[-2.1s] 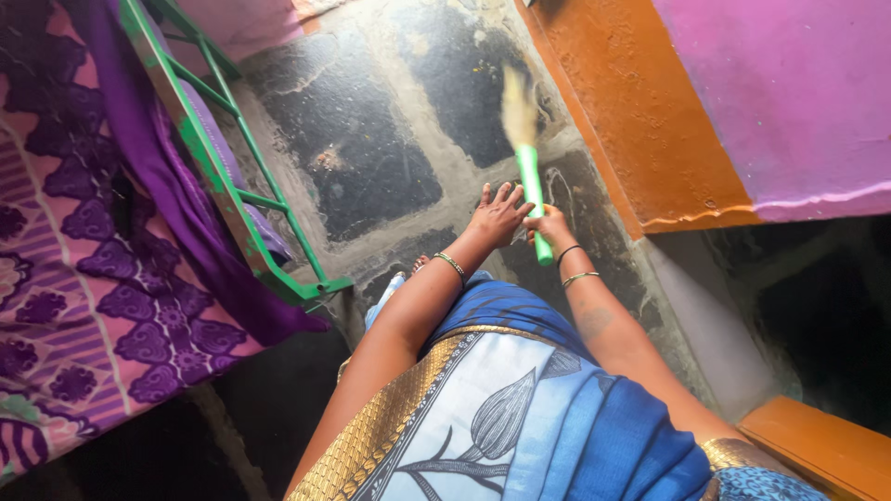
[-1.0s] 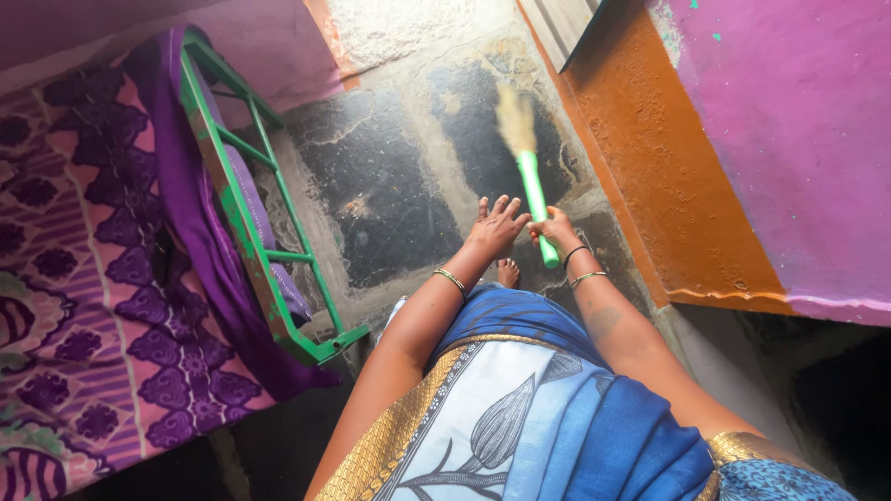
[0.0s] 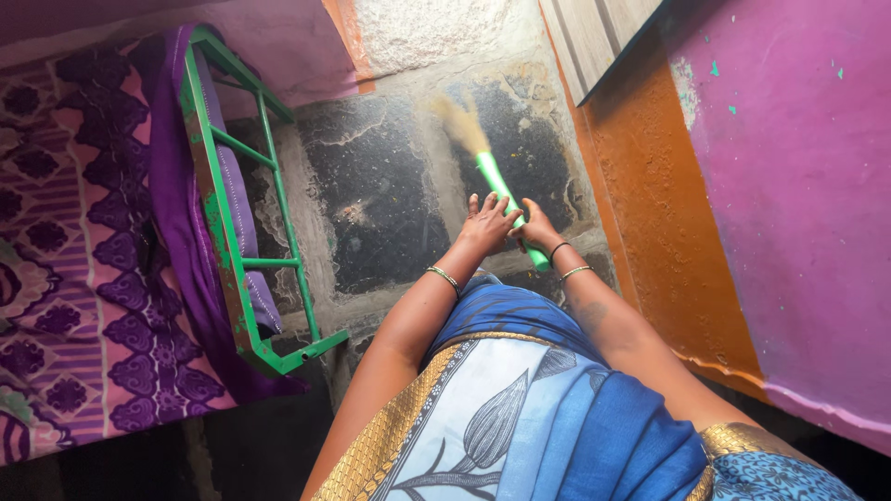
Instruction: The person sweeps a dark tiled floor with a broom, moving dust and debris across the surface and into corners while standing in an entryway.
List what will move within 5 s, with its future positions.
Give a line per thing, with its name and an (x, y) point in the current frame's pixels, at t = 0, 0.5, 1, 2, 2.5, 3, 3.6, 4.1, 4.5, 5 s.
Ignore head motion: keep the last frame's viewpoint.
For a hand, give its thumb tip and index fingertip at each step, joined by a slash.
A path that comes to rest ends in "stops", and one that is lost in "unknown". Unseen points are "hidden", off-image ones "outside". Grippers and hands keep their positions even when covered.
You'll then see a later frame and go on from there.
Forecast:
grass broom with green handle: (490, 170) (580, 191) (516, 132) (439, 67) (527, 25) (469, 1) outside outside outside outside
left hand: (503, 234)/(521, 210) (521, 216)/(543, 188) (530, 194)/(548, 174) (478, 106)/(489, 81) (481, 72)/(497, 43) (495, 29)/outside (497, 16)/outside (507, 1)/outside outside outside
right hand: (510, 234)/(524, 197) (551, 209)/(554, 209) (538, 192)/(544, 165) (479, 118)/(470, 99) (513, 63)/(515, 63) (492, 38)/(492, 37) outside (504, 14)/(498, 8) outside outside

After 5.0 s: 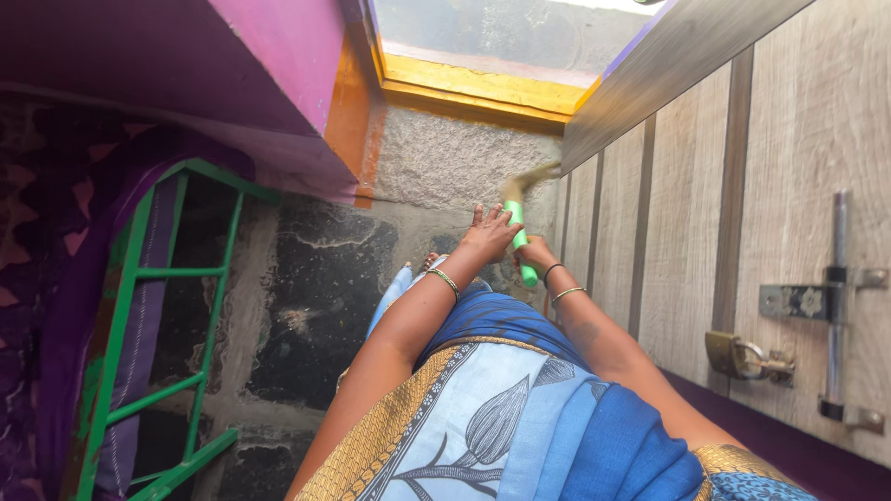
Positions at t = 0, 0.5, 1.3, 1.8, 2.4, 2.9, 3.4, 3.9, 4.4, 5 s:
grass broom with green handle: (514, 212) (508, 133) (427, 128) (446, 149) (426, 202) (415, 260) (421, 277) (421, 346) (405, 330) (412, 359)
left hand: (503, 248)/(521, 225) (517, 208)/(536, 190) (460, 172)/(468, 147) (469, 179)/(470, 152) (472, 227)/(465, 201) (476, 277)/(465, 249) (486, 326)/(473, 296) (485, 366)/(467, 339) (481, 366)/(458, 342) (489, 369)/(466, 345)
right hand: (510, 251)/(508, 244) (525, 215)/(531, 185) (464, 172)/(461, 160) (491, 180)/(481, 171) (476, 223)/(474, 212) (480, 277)/(459, 269) (475, 298)/(467, 283) (471, 357)/(459, 345) (456, 346)/(450, 332) (472, 364)/(458, 359)

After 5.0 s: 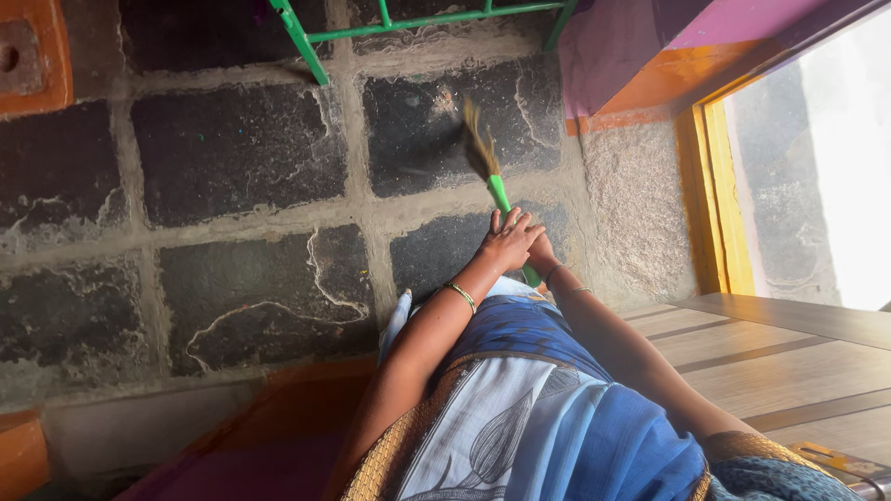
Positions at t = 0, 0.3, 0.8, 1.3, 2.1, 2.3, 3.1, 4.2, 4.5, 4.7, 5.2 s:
grass broom with green handle: (497, 188) (550, 174) (555, 208) (560, 153) (559, 174) (603, 163) (630, 223) (560, 242) (537, 213) (553, 230) (532, 320)
left hand: (524, 255)/(540, 227) (523, 252)/(541, 224) (536, 244)/(559, 220) (553, 224)/(578, 199) (558, 234)/(587, 211) (567, 228)/(596, 205) (594, 240)/(626, 226) (516, 246)/(552, 248) (509, 262)/(541, 270) (504, 281)/(543, 286) (490, 317)/(517, 328)
right hand: (509, 246)/(508, 232) (537, 225)/(548, 217) (530, 231)/(531, 236) (556, 204)/(559, 198) (550, 209)/(559, 203) (580, 208)/(598, 205) (596, 230)/(597, 232) (531, 246)/(529, 251) (510, 251)/(515, 243) (522, 266)/(530, 265) (495, 319)/(497, 322)

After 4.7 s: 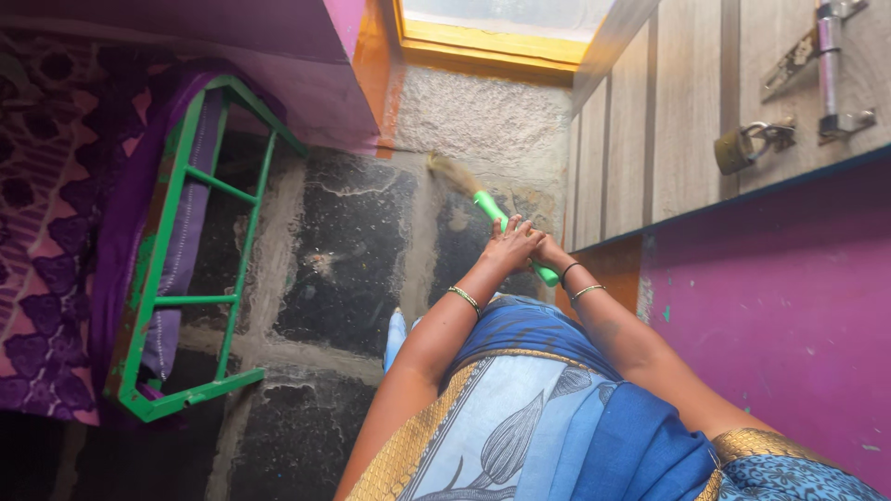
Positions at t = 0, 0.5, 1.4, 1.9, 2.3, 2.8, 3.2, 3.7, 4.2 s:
grass broom with green handle: (489, 207) (568, 254) (565, 282) (545, 305) (534, 277) (565, 281) (522, 275) (582, 272) (534, 277)
left hand: (527, 271)/(542, 236) (557, 293)/(574, 271) (564, 350)/(581, 325) (565, 367)/(576, 332) (573, 355)/(584, 321) (568, 330)/(580, 299) (579, 336)/(591, 302) (582, 328)/(594, 295) (586, 330)/(596, 298)
right hand: (514, 246)/(515, 238) (557, 287)/(561, 286) (568, 328)/(564, 320) (552, 345)/(553, 344) (556, 324)/(555, 312) (563, 313)/(564, 316) (549, 318)/(547, 311) (570, 304)/(569, 302) (543, 328)/(538, 315)

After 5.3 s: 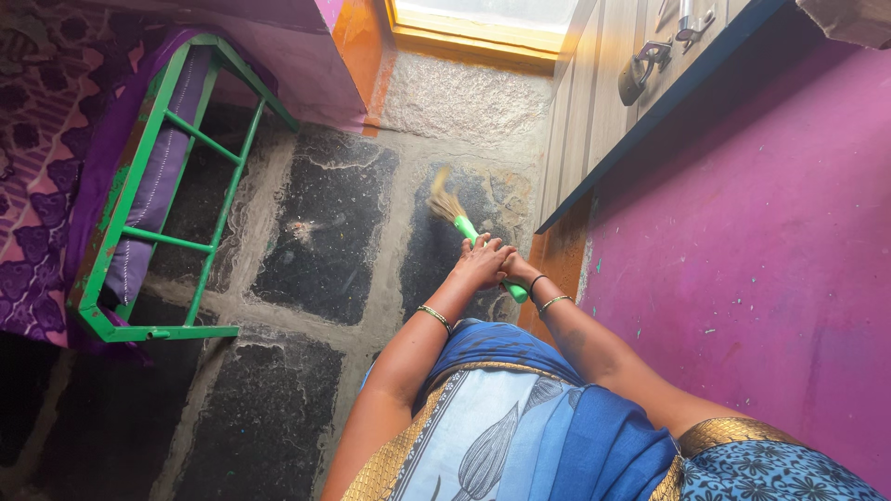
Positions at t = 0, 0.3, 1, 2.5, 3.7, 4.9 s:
grass broom with green handle: (466, 228) (485, 205) (475, 230) (458, 216) (472, 219) (439, 251)
left hand: (503, 277)/(514, 248) (502, 279)/(513, 251) (498, 273)/(509, 243) (492, 271)/(503, 239) (480, 283)/(488, 251) (453, 333)/(460, 300)
right hand: (482, 271)/(482, 269) (494, 246)/(490, 235) (477, 271)/(480, 272) (483, 267)/(480, 257) (484, 273)/(486, 252) (464, 313)/(470, 280)

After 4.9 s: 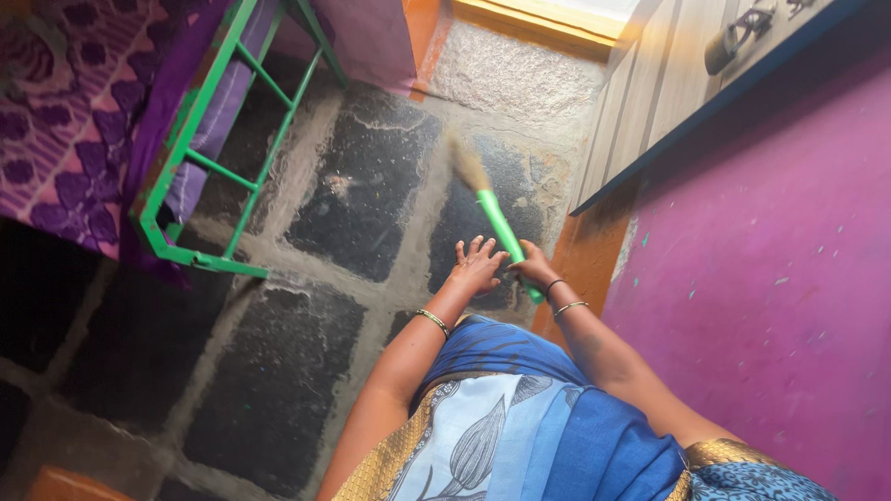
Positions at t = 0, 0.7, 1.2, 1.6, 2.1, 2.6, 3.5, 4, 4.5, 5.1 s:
grass broom with green handle: (490, 206) (468, 264) (480, 268) (500, 329) (443, 304) (520, 375) (451, 359) (425, 415) (398, 361) (434, 444)
left hand: (496, 285)/(506, 255) (465, 310)/(480, 280) (446, 338)/(466, 309) (444, 353)/(466, 326) (468, 384)/(483, 353) (445, 423)/(459, 392) (405, 440)/(422, 408) (386, 452)/(404, 418) (399, 438)/(415, 404) (376, 476)/(390, 438)
right hand: (507, 268)/(515, 239) (471, 306)/(471, 297) (470, 321)/(483, 300) (480, 351)/(483, 350) (467, 370)/(472, 342) (491, 397)/(495, 395) (440, 421)/(458, 391) (412, 447)/(417, 442) (411, 433)/(432, 395) (420, 462)/(423, 460)

